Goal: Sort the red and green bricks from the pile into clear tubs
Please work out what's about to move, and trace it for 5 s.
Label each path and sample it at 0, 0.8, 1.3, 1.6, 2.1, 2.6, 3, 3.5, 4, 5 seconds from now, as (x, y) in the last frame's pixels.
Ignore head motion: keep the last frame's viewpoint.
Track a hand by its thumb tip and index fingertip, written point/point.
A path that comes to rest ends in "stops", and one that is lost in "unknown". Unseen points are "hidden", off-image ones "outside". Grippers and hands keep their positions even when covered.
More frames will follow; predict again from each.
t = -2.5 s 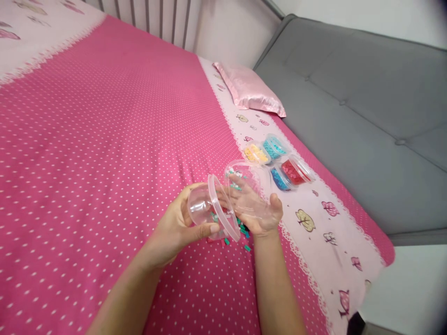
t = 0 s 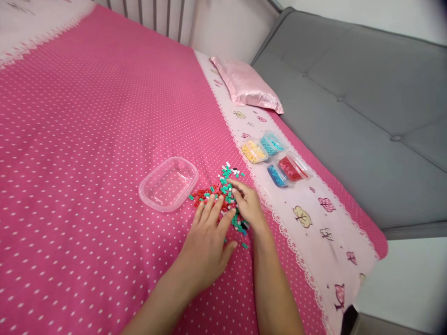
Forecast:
pile of red, green and white bricks: (223, 197) (220, 205) (227, 210) (230, 210) (222, 208) stops
left hand: (232, 239)/(236, 212) (216, 238)/(223, 211) (214, 230)/(218, 215) (220, 233)/(217, 197) (222, 230)/(211, 197) (226, 212)/(223, 205) (202, 207)/(210, 205) (196, 209)/(208, 202) stops
right hand: (234, 189)/(226, 180) (217, 175)/(209, 181) (257, 208)/(256, 192) (253, 237)/(253, 208) (236, 214)/(232, 190) (255, 187)/(250, 181) (241, 198)/(240, 193) (237, 196)/(238, 185) (246, 187)/(244, 182) (240, 191)/(237, 182)

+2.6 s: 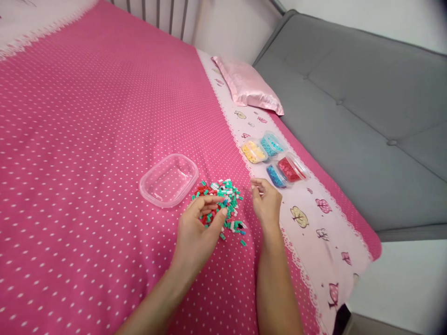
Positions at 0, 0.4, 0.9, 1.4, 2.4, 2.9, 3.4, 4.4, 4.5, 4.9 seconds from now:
left hand: (225, 209)/(222, 202) (202, 203)/(210, 202) (196, 206)/(208, 199) (196, 205)/(206, 198) (196, 205)/(208, 200) (195, 206)/(207, 200) (195, 205)/(208, 201) (195, 205)/(205, 201) (195, 205)/(203, 200) (196, 206)/(206, 200)
right hand: (254, 186)/(249, 179) (240, 196)/(239, 191) (236, 194)/(237, 183) (245, 186)/(243, 180) (239, 190)/(237, 180) (238, 186)/(235, 180) (239, 193)/(233, 188) (221, 197)/(217, 192) (217, 203)/(212, 199) (244, 187)/(239, 178)

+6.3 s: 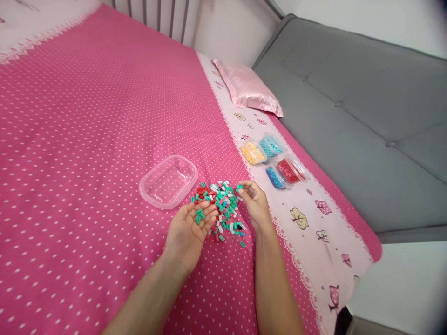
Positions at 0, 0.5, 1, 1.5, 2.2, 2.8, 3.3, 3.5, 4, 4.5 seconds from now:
handful of green bricks: (200, 216) (200, 217) (201, 217) (201, 217) (160, 189) (173, 197) stops
left hand: (196, 207)/(206, 202) (195, 206)/(203, 202) (195, 206)/(202, 203) (195, 206)/(203, 203) (153, 183)/(166, 173) (150, 178)/(140, 165) (153, 184)/(142, 174) (164, 192)/(161, 182) (245, 264)/(230, 284) (241, 267)/(231, 284)
right hand: (240, 189)/(240, 184) (222, 209)/(216, 203) (221, 213)/(213, 203) (222, 209)/(218, 197) (244, 185)/(245, 182) (247, 187)/(244, 183) (237, 195)/(227, 185) (237, 195)/(228, 186) (235, 192)/(229, 188) (234, 190)/(229, 189)

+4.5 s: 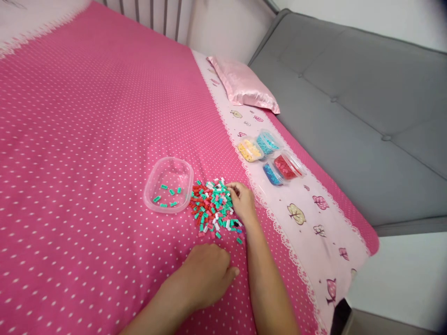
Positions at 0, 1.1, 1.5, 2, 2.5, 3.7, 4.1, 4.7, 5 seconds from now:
handful of green bricks: hidden (246, 187) hidden hidden hidden hidden (247, 200) (251, 192) (250, 189)
right hand: (230, 188)/(225, 187) (257, 184)/(257, 178) (238, 185)/(239, 183) (229, 193)/(226, 188) (233, 189)/(233, 186) (241, 190)/(239, 186) (234, 202)/(229, 196) (240, 191)/(242, 185) (252, 184)/(255, 179)

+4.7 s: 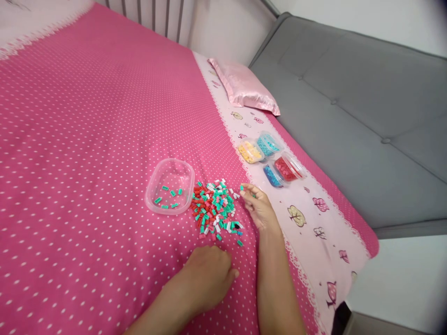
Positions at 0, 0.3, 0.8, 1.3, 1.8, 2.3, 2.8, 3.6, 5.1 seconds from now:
handful of green bricks: (251, 194) (251, 191) (253, 193) (248, 199) (249, 199) (253, 193) (254, 200) (250, 201) (254, 203)
right hand: (241, 193)/(243, 186) (253, 185)/(256, 181) (255, 187)/(256, 180) (229, 201)/(231, 197) (232, 197)/(234, 196) (258, 185)/(258, 184) (251, 187)/(250, 188) (234, 199)/(232, 196) (236, 203)/(235, 198)

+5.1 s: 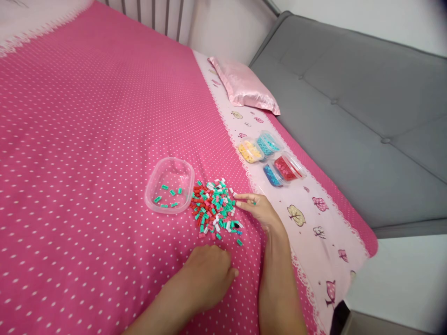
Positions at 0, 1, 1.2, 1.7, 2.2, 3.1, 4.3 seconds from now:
handful of green bricks: (254, 202) (254, 194) (254, 193) (235, 185) (175, 189) stops
right hand: (236, 202)/(235, 197) (257, 187)/(258, 185) (260, 187)/(261, 184) (245, 165)/(239, 167) (245, 157)/(217, 158) (275, 260)/(285, 246) (305, 248)/(314, 243)

